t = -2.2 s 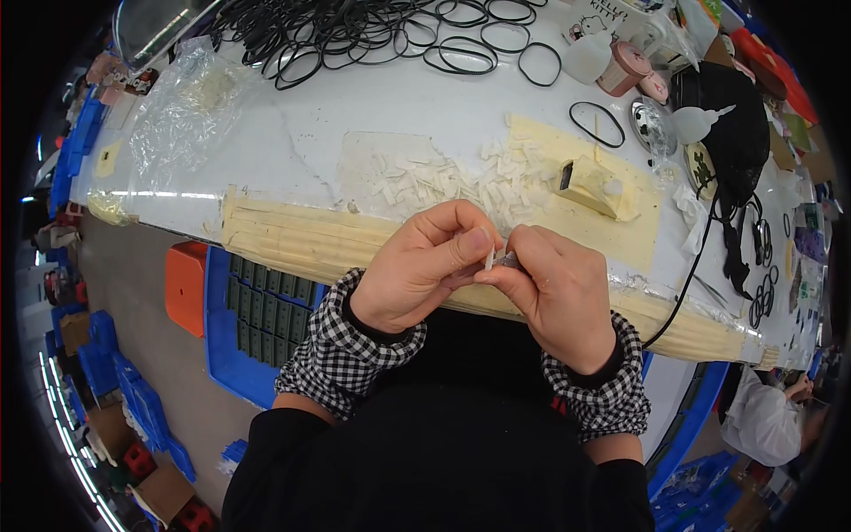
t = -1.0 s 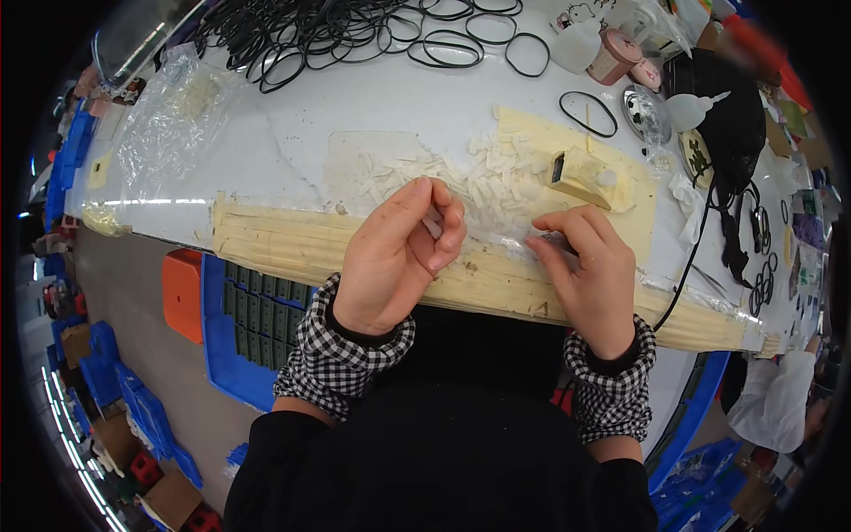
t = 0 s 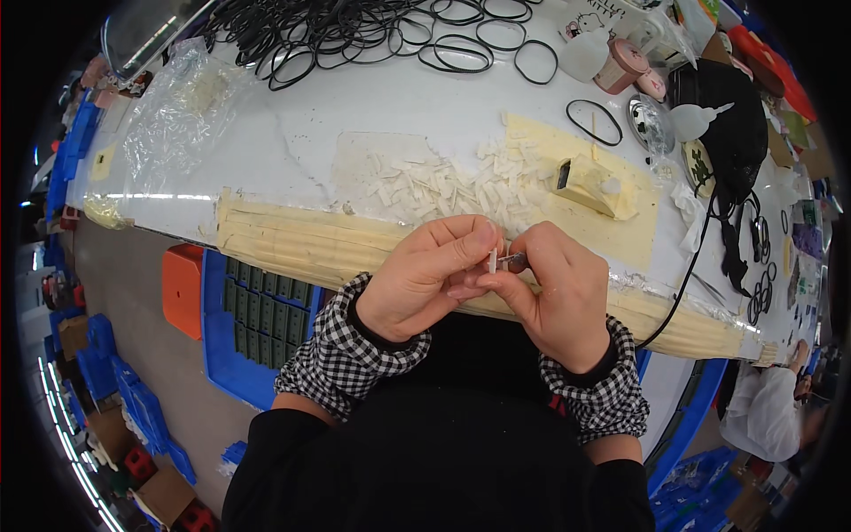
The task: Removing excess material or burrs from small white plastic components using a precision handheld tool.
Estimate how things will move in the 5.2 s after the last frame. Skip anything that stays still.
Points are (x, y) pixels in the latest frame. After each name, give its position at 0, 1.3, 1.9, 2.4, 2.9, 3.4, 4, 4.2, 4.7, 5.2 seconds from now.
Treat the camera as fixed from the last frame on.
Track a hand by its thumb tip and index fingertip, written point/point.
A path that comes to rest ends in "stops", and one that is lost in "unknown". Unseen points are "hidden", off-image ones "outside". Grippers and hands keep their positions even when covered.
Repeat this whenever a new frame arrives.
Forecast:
small metal trimming blade: (515, 262) (507, 266) (507, 265) (546, 239) (558, 263) (548, 286) (512, 249) stops
small white plastic piece: (492, 261) (489, 262) (490, 262) (438, 208) hidden hidden hidden hidden hidden hidden
small white plastic piece: hidden hidden hidden hidden (513, 220) (500, 237) (490, 250) stops
left hand: (481, 221)/(489, 253) (484, 227)/(484, 260) (483, 226)/(492, 252) (424, 181)/(453, 193) (470, 200)/(499, 214) (479, 209)/(494, 225) (480, 213)/(491, 239) stops
right hand: (476, 281)/(516, 259) (478, 281)/(517, 263) (480, 280)/(523, 264) (528, 237)/(538, 228) (530, 229)/(542, 221) (509, 252)/(520, 242) (477, 269)/(521, 256) (478, 268)/(520, 253) stops

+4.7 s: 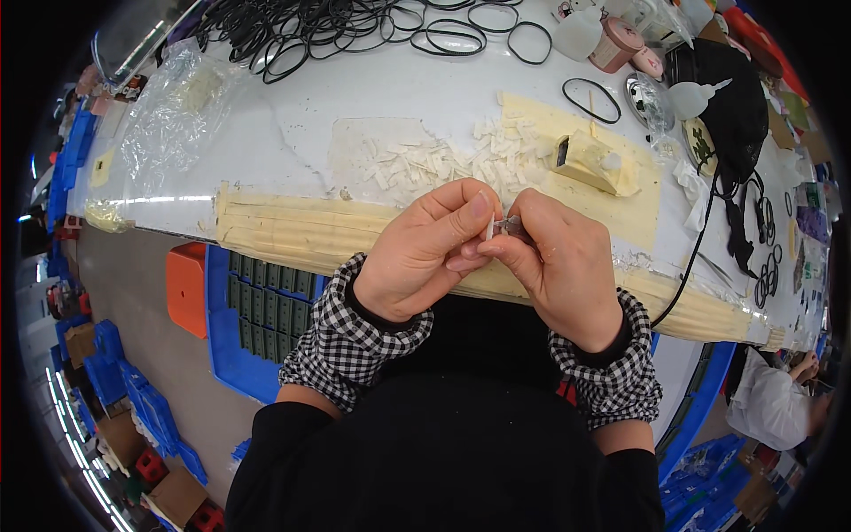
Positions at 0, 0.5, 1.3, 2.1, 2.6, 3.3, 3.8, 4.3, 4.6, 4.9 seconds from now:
small metal trimming blade: (511, 226) (510, 227) (551, 230) (550, 208) (549, 214) (541, 214) (554, 210) (566, 207) (542, 217) (560, 230)
left hand: (477, 192)/(490, 216) (477, 191)/(487, 217) (198, 142)/(206, 128) (200, 287)/(203, 285) (454, 349)/(445, 345) (539, 343)/(533, 328) (408, 323)/(419, 297) (425, 350)/(421, 345) (431, 237)/(437, 242) (487, 204)/(497, 194)
right hand: (478, 248)/(517, 233) (478, 248)/(516, 231) (504, 239)/(546, 234) (503, 214)/(542, 216) (501, 222)/(540, 221) (497, 223)/(536, 221) unknown

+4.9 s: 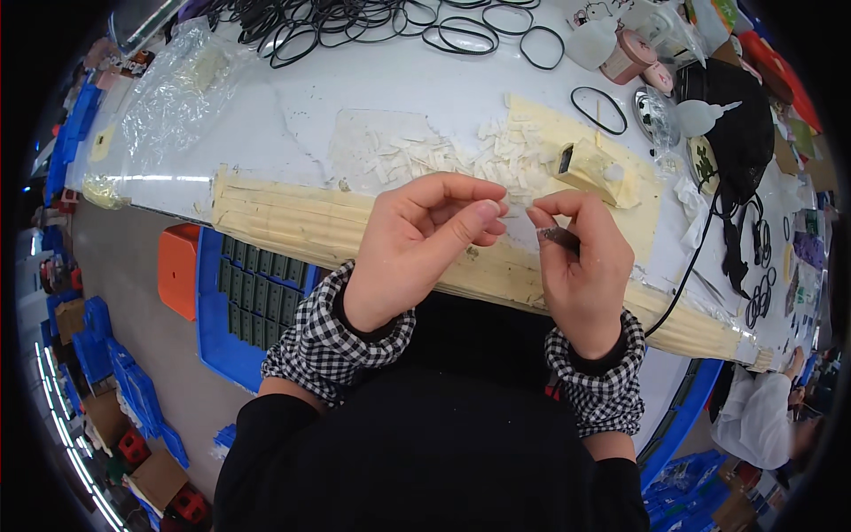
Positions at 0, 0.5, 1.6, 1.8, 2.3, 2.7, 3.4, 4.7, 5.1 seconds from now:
small metal trimming blade: (558, 237) (550, 227) (518, 248) (512, 251) (510, 253) (546, 219) (537, 249) (499, 242) (496, 245)
small white plastic piece: (524, 207) (501, 224) (494, 248) (493, 248) (491, 248) (405, 182) hidden hidden hidden
small white plastic piece: hidden hidden hidden hidden hidden hidden (500, 216) (478, 241) (478, 242)
left hand: (486, 205)/(498, 196) (481, 193)/(494, 217) (487, 217)/(490, 240) (487, 217)/(492, 239) (485, 218)/(486, 239) (384, 164)/(402, 173) (486, 208)/(492, 208) (471, 208)/(477, 238) (471, 208)/(480, 237)
right hand: (538, 225)/(546, 213) (504, 255)/(542, 229) (481, 270)/(522, 248) (480, 270)/(521, 249) (486, 267)/(528, 253) (526, 218)/(544, 212) (506, 237)/(517, 222) (464, 265)/(501, 240) (462, 267)/(499, 242)

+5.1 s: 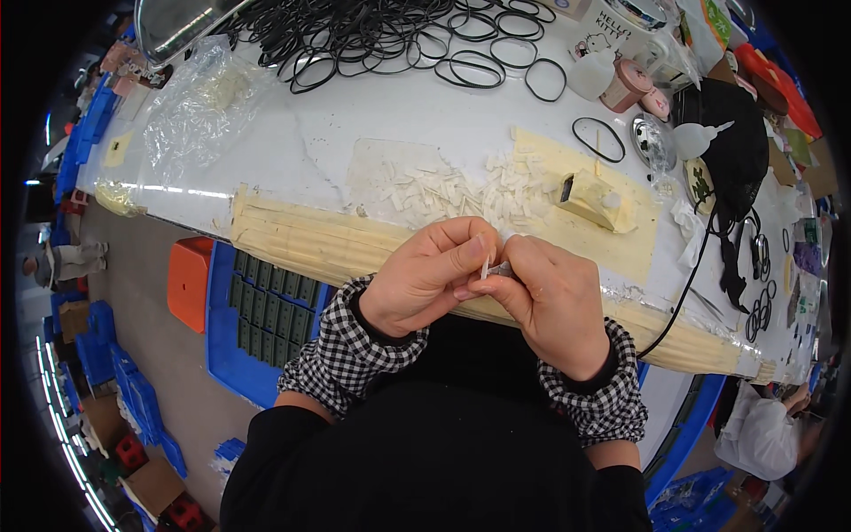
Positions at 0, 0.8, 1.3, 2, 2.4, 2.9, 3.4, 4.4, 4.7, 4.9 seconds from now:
small metal trimming blade: (501, 269) (500, 270) (529, 302) (513, 240) (550, 278) (508, 269) (497, 273) stops
small white plastic piece: (485, 266) (485, 267) (442, 274) hidden hidden hidden hidden hidden hidden hidden
small white plastic piece: hidden hidden hidden hidden (495, 245) (481, 265) (480, 273) stops
left hand: (479, 235)/(487, 261) (477, 238)/(483, 262) (429, 248)/(440, 265) (440, 218)/(462, 219) (473, 229)/(488, 236) (469, 227)/(480, 260) (471, 237)/(483, 270) stops
right hand: (471, 289)/(505, 266) (471, 290)/(499, 264) (497, 300)/(525, 292) (512, 248)/(516, 229) (500, 259)/(515, 249) (470, 292)/(512, 268) (470, 292)/(504, 270) stops

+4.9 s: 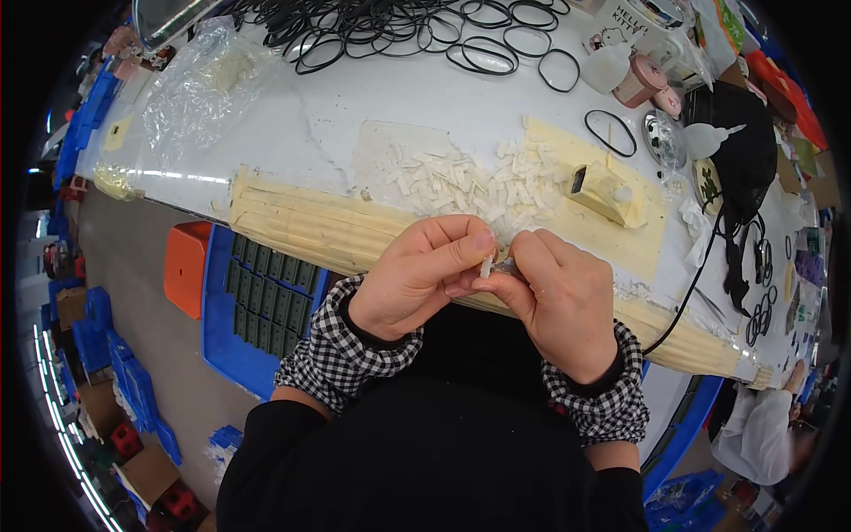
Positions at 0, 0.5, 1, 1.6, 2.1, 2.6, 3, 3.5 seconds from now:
small metal trimming blade: (505, 265) (507, 266) (505, 269) (529, 232) (544, 304) (520, 260) (512, 256) (508, 261)
small white plastic piece: (487, 265) (487, 268) (487, 265) (429, 213) hidden hidden hidden hidden
small white plastic piece: hidden hidden hidden hidden (512, 251) (494, 255) stops
left hand: (478, 225)/(494, 257) (479, 227)/(493, 259) (477, 220)/(478, 259) (410, 179)/(442, 192) (484, 231)/(496, 244) (484, 225)/(496, 253) (482, 220)/(497, 251) (484, 228)/(496, 255)
right hand: (475, 285)/(514, 263) (475, 287)/(514, 263) (479, 285)/(519, 266) (530, 241)/(528, 222) (509, 263)/(529, 264) (480, 281)/(525, 264) (476, 276)/(520, 256) (476, 277)/(516, 261)

